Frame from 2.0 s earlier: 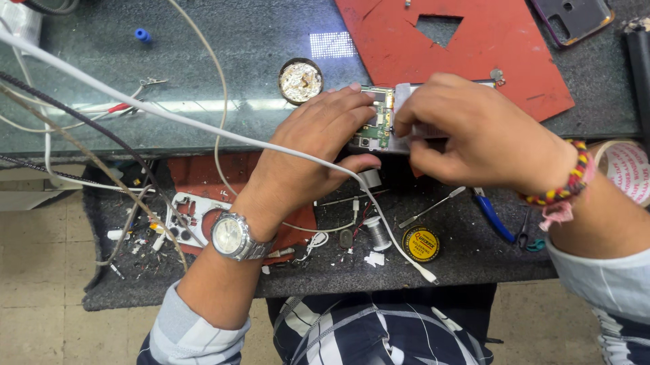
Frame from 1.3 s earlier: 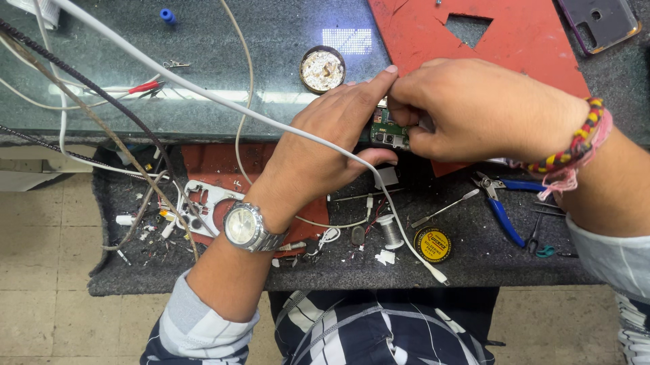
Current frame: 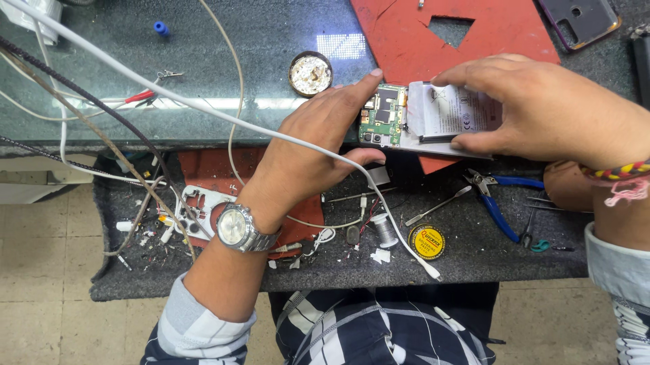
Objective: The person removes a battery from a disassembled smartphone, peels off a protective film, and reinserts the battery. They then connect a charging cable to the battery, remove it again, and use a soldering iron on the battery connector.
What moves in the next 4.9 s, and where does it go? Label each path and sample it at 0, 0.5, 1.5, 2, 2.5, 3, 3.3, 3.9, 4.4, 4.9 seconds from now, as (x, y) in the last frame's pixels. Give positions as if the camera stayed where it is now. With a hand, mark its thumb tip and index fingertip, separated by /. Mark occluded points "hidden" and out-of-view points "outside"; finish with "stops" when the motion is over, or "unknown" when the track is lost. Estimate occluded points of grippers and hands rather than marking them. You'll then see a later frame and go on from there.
flat grey phone battery: (459, 112) (499, 160) (439, 216) hidden hidden hidden (426, 219) (413, 225) (420, 223) (412, 224)
white protective tape strip: (431, 109) (483, 121) (428, 205) hidden hidden hidden (407, 222) (402, 221) (398, 220) (409, 240)
left hand: (384, 166)/(376, 72) (325, 107)/(325, 60) (401, 217)/(404, 182) (392, 338)/(410, 330) outside (389, 315)/(413, 294) (410, 226)/(407, 198) (421, 245)/(414, 214) (408, 221)/(408, 188) (425, 244)/(416, 209)
right hand: (462, 145)/(445, 77) (539, 172)/(464, 128) (487, 224)/(419, 226) (525, 296)/(470, 326) (489, 309)/(452, 361) (516, 290)/(452, 307) (476, 240)/(413, 230) (464, 255)/(407, 238) (459, 221)/(400, 225) (450, 245)/(434, 213)

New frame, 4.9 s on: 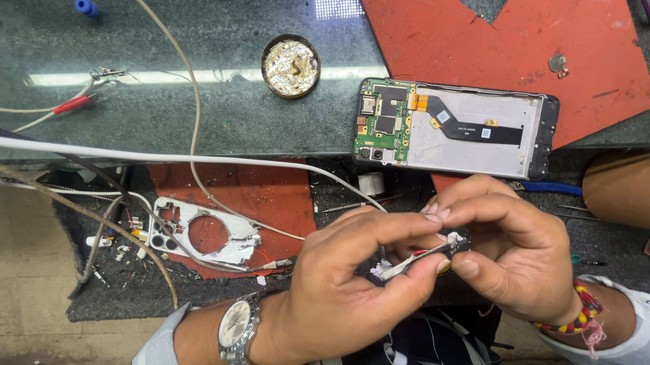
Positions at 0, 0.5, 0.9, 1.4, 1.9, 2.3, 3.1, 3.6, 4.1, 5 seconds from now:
flat grey phone battery: (421, 260) (420, 268) (421, 268) (419, 245) (418, 225) (403, 227) (405, 221) (401, 244) (395, 252) (415, 235)
white protective tape strip: (416, 258) (425, 263) (426, 264) (414, 238) (417, 188) (407, 183) (412, 188) (415, 199) (419, 207) (407, 195)
left hand: (435, 268)/(426, 227) (438, 272)/(438, 231) (441, 276)/(440, 233) (425, 258)/(412, 202) (399, 210)/(410, 179) (392, 200)/(405, 154) (398, 207)/(407, 155) (399, 214)/(420, 166) (403, 217)/(426, 163) (403, 214)/(400, 170)
right hand: (464, 261)/(447, 220) (473, 257)/(475, 253) (482, 249)/(484, 246) (431, 264)/(425, 231) (443, 251)/(442, 208) (461, 230)/(438, 201) (462, 223)/(449, 218) (466, 223)/(457, 221) (462, 222)/(453, 218) (446, 222)/(439, 207)

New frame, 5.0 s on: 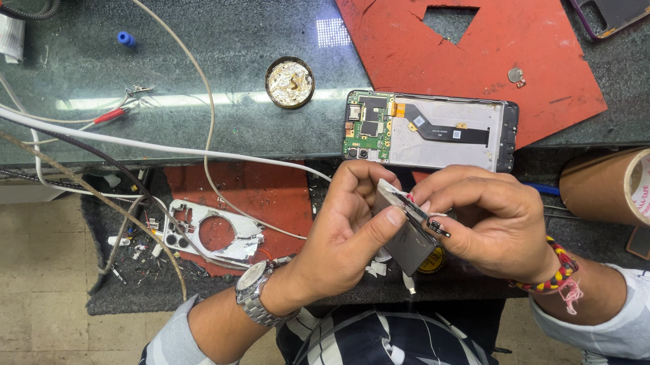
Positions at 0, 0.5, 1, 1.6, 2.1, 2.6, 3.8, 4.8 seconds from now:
flat grey phone battery: (406, 235) (354, 246) (358, 240) (389, 263) (389, 255) (390, 251) (391, 249) (398, 254)
white protective tape strip: (398, 198) (366, 201) (355, 196) (402, 230) (405, 208) (405, 208) (447, 202) (474, 196)
left hand: (394, 214)/(391, 176) (349, 189)/(375, 195) (338, 190)/(371, 175) (384, 222)/(398, 202) (395, 214)/(412, 202) (380, 202)/(387, 202) (374, 198)/(383, 198) (379, 198)/(387, 203)
right hand: (435, 223)/(428, 209) (430, 186)/(450, 141) (388, 260)/(412, 225) (401, 253)/(414, 238) (407, 223)/(414, 211) (414, 220)/(423, 211) (476, 198)/(484, 210) (519, 178)/(519, 185)

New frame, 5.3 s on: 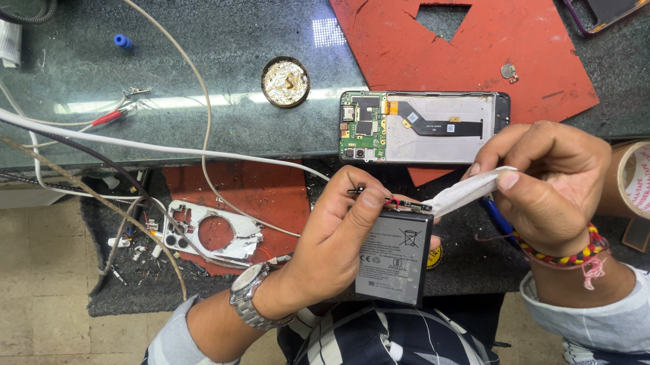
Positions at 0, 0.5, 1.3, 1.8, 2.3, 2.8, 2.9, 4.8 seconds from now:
flat grey phone battery: (393, 255) (379, 268) (368, 236) (368, 234) (355, 230) (349, 223) (350, 212) (405, 118)
opened smartphone with green circuit board: (425, 128) (425, 128) (425, 128) (425, 128) (425, 128) (424, 131) (438, 131) (526, 44)
white protective tape strip: (467, 191) (547, 136) hidden hidden hidden hidden hidden hidden
left hand: (370, 193)/(383, 198) (362, 187)/(373, 199) (340, 166)/(359, 177) (342, 172)/(362, 177) (335, 186)/(341, 181) (341, 195)/(335, 175) (347, 187)/(331, 161) unknown
right hand: (508, 172)/(511, 181) (596, 142)/(584, 152) (600, 171)/(636, 159) (600, 159)/(646, 133) (574, 166)/(619, 112) (449, 187)/(452, 107) (462, 184)/(473, 101) (464, 253)/(472, 247)

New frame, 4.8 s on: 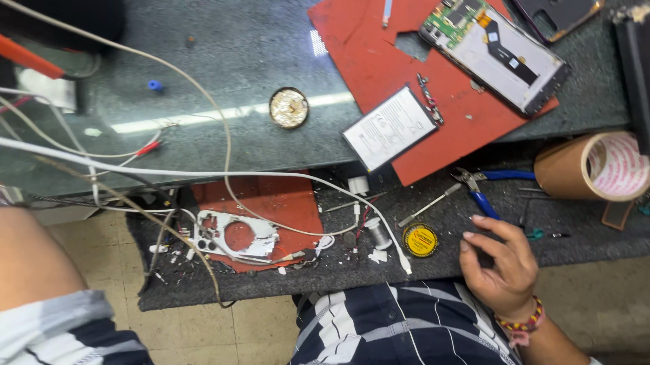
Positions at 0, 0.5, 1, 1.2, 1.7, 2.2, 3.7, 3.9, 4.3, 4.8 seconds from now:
black-handled soldering iron: hidden hidden hidden hidden (490, 223) (518, 186) (504, 201) (504, 203) (502, 201) (529, 196)
right hand: (464, 240)/(471, 234) (463, 239)/(469, 234) (458, 261)/(468, 253) (432, 289)/(450, 281) (456, 235)/(484, 222) (506, 185)/(503, 180) (478, 190)/(499, 184) (478, 191)/(499, 185) (474, 190)/(496, 184) (505, 191)/(527, 184)

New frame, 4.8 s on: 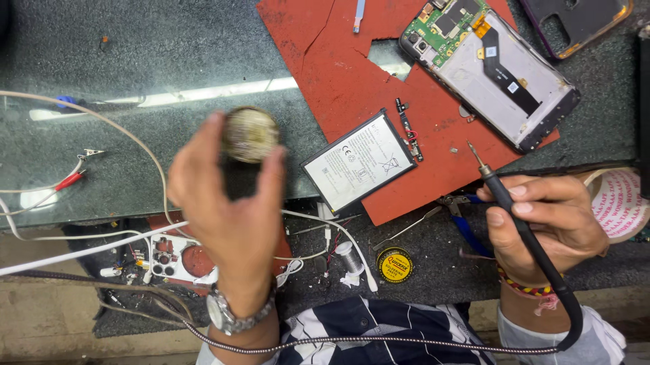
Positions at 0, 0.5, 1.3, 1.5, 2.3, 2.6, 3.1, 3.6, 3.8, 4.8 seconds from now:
black-handled soldering iron: (516, 217) (503, 239) (511, 229) (513, 228) (497, 243) (481, 240) (475, 237) stops
round open tin of flux: (250, 135) (446, 162) (466, 151) stops
left hand: (292, 158)/(234, 120) (446, 192)/(441, 127) (377, 205)/(344, 145) (375, 206)/(344, 146) (372, 210)/(343, 146) (374, 210)/(347, 150) (374, 210)/(349, 152) (376, 210)/(352, 153) (375, 209)/(351, 153) (376, 209)/(355, 157)
right hand: (491, 209)/(515, 204) (477, 225)/(504, 224) (482, 206)/(501, 206) (485, 206)/(507, 205) (469, 224)/(488, 220) (447, 220)/(465, 218) (444, 218)/(464, 217) (441, 221)/(458, 221) stops

